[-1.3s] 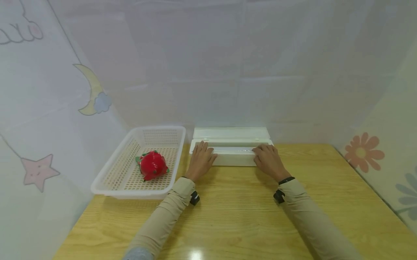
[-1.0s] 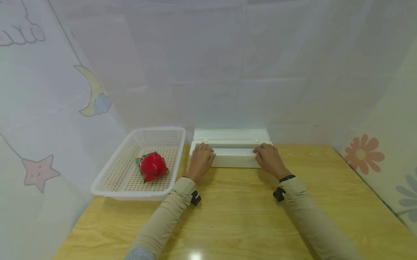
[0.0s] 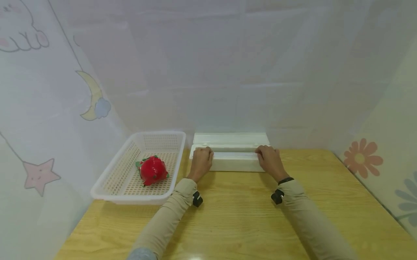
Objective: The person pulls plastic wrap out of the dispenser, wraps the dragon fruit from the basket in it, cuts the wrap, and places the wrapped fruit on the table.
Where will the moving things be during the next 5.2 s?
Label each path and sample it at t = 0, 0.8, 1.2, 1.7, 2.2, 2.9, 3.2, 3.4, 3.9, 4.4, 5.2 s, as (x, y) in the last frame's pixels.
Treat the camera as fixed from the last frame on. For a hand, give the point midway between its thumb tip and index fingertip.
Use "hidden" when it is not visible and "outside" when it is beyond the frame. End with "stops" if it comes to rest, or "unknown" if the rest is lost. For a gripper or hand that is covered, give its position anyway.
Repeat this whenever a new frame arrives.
left hand: (217, 154) (217, 152) (213, 153) (208, 153) (209, 150) (209, 146) (208, 146) (208, 145) (208, 145) (207, 144) (206, 141)
right hand: (261, 154) (264, 152) (265, 151) (266, 150) (266, 149) (268, 146) (269, 146) (269, 146) (272, 145) (274, 145) (277, 143)

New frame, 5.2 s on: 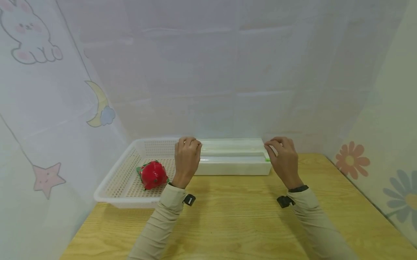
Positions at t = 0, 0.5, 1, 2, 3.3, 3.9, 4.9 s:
clear plastic wrap: (233, 152) (233, 151) (233, 151) (233, 151) (233, 155) (232, 156) (234, 167)
left hand: (205, 144) (205, 144) (205, 143) (203, 144) (204, 152) (204, 156) unknown
right hand: (271, 145) (272, 146) (274, 146) (277, 148) (276, 156) (275, 160) (277, 174)

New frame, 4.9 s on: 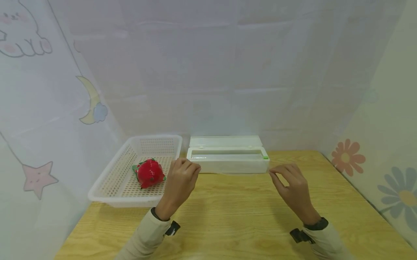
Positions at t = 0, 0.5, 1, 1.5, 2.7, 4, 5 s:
clear plastic wrap: (233, 166) (232, 168) (233, 173) (232, 175) (232, 181) (231, 184) (230, 185)
right hand: (276, 173) (278, 180) (278, 186) (278, 190) (274, 205) (272, 211) (271, 214)

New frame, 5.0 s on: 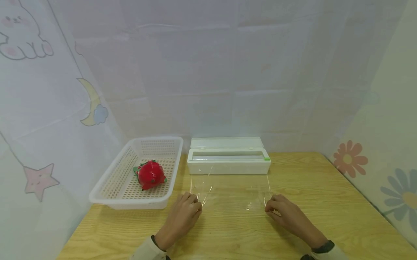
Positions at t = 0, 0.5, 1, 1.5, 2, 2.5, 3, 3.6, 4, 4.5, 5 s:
left hand: (205, 213) (203, 211) (202, 215) (201, 220) (202, 218) (206, 214) (207, 204) (201, 196) (199, 193) (192, 183) (183, 175)
right hand: (273, 216) (271, 215) (271, 217) (271, 219) (273, 215) (272, 207) (273, 200) (274, 193) (277, 188) (278, 184) (277, 180)

